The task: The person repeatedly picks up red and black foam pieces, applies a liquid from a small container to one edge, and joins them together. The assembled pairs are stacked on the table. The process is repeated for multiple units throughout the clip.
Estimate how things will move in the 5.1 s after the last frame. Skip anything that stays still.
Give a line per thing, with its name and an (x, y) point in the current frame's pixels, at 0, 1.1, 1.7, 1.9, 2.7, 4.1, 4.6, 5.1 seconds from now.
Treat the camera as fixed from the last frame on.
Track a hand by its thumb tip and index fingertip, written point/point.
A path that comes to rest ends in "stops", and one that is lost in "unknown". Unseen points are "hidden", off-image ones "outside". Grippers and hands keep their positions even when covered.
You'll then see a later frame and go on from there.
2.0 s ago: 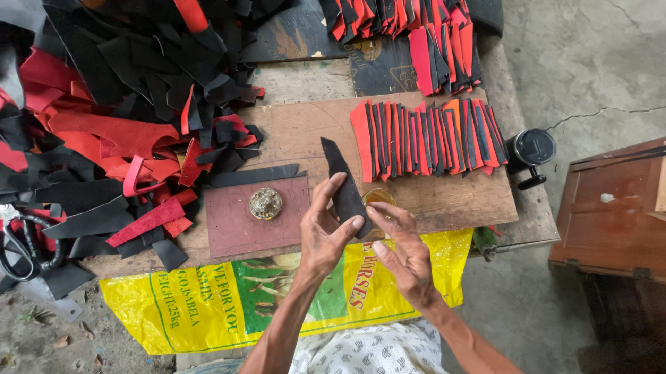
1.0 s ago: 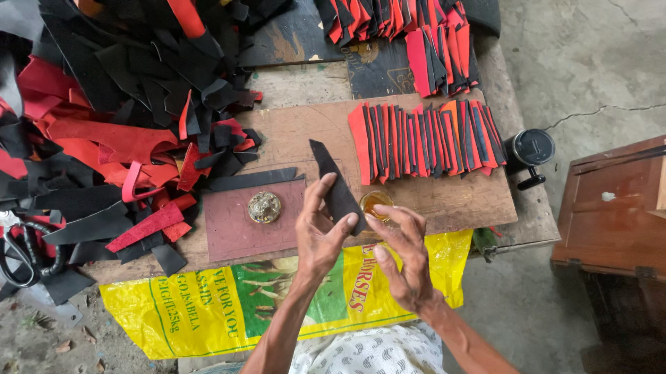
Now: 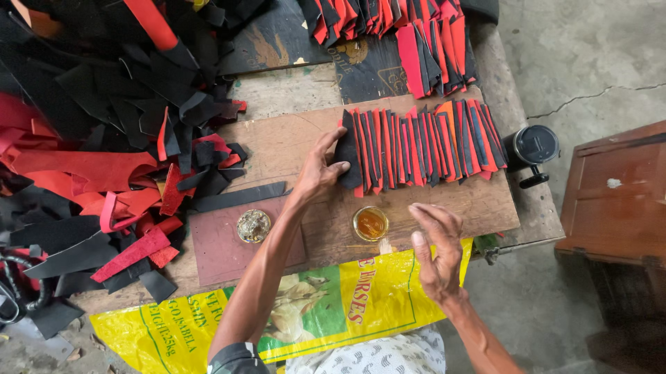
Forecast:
red foam strip: (409, 61) (409, 61) (371, 106) (361, 168) (320, 244) (355, 280) (353, 275) (353, 272)
left hand: (346, 166)/(345, 127) (335, 159)/(330, 130) (351, 154)/(357, 123) (342, 168)/(354, 147) (323, 254)/(317, 226) (356, 296)/(354, 233) (356, 292)/(353, 228) (358, 288)/(351, 225)
right hand: (417, 233)/(414, 206) (412, 92)/(435, 34) (405, 137)/(420, 87) (402, 189)/(406, 148) (398, 251)/(367, 229) (373, 250)/(368, 222) (378, 258)/(366, 238) (380, 256)/(364, 236)

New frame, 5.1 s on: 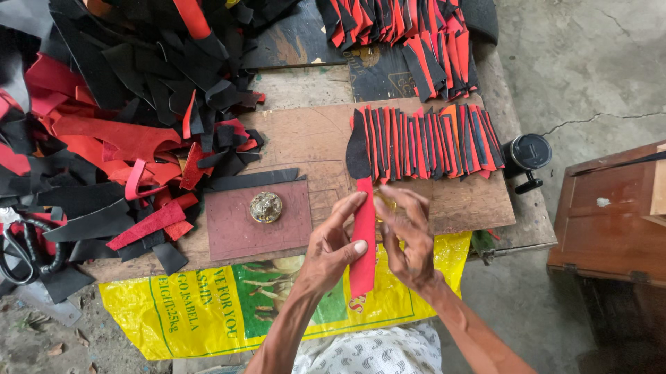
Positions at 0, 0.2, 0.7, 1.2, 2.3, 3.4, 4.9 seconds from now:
red foam strip: (363, 238) (361, 233) (365, 246) (359, 229) (351, 213) (348, 210) (345, 214)
left hand: (368, 246)/(363, 195) (365, 241)/(358, 191) (371, 255)/(368, 203) (363, 236)/(354, 185) (360, 224)/(337, 173) (359, 225)/(335, 171) (351, 227)/(334, 175)
right hand: (389, 224)/(376, 199) (395, 233)/(373, 219) (393, 209)/(381, 184) (393, 235)/(373, 221) (380, 249)/(371, 221) (371, 256)/(366, 222) (378, 265)/(362, 234)

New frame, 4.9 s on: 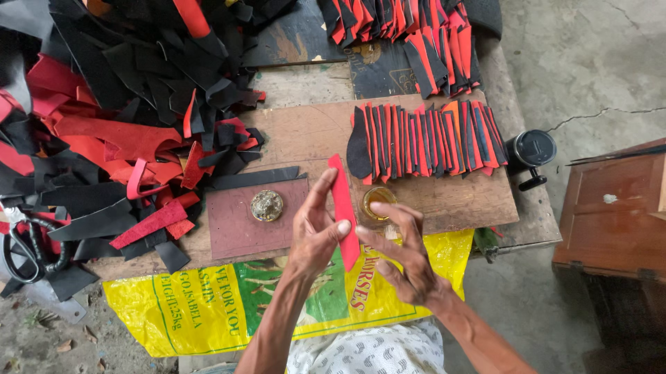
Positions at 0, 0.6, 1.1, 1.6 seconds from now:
red foam strip: (344, 212) (338, 199) (359, 146) (356, 149)
left hand: (350, 225)/(334, 172) (337, 206)/(341, 164) (358, 149)/(361, 124) (357, 154)/(351, 128)
right hand: (377, 263)/(361, 232) (444, 165)/(447, 137) (430, 173)/(439, 145) (428, 94)/(441, 53)

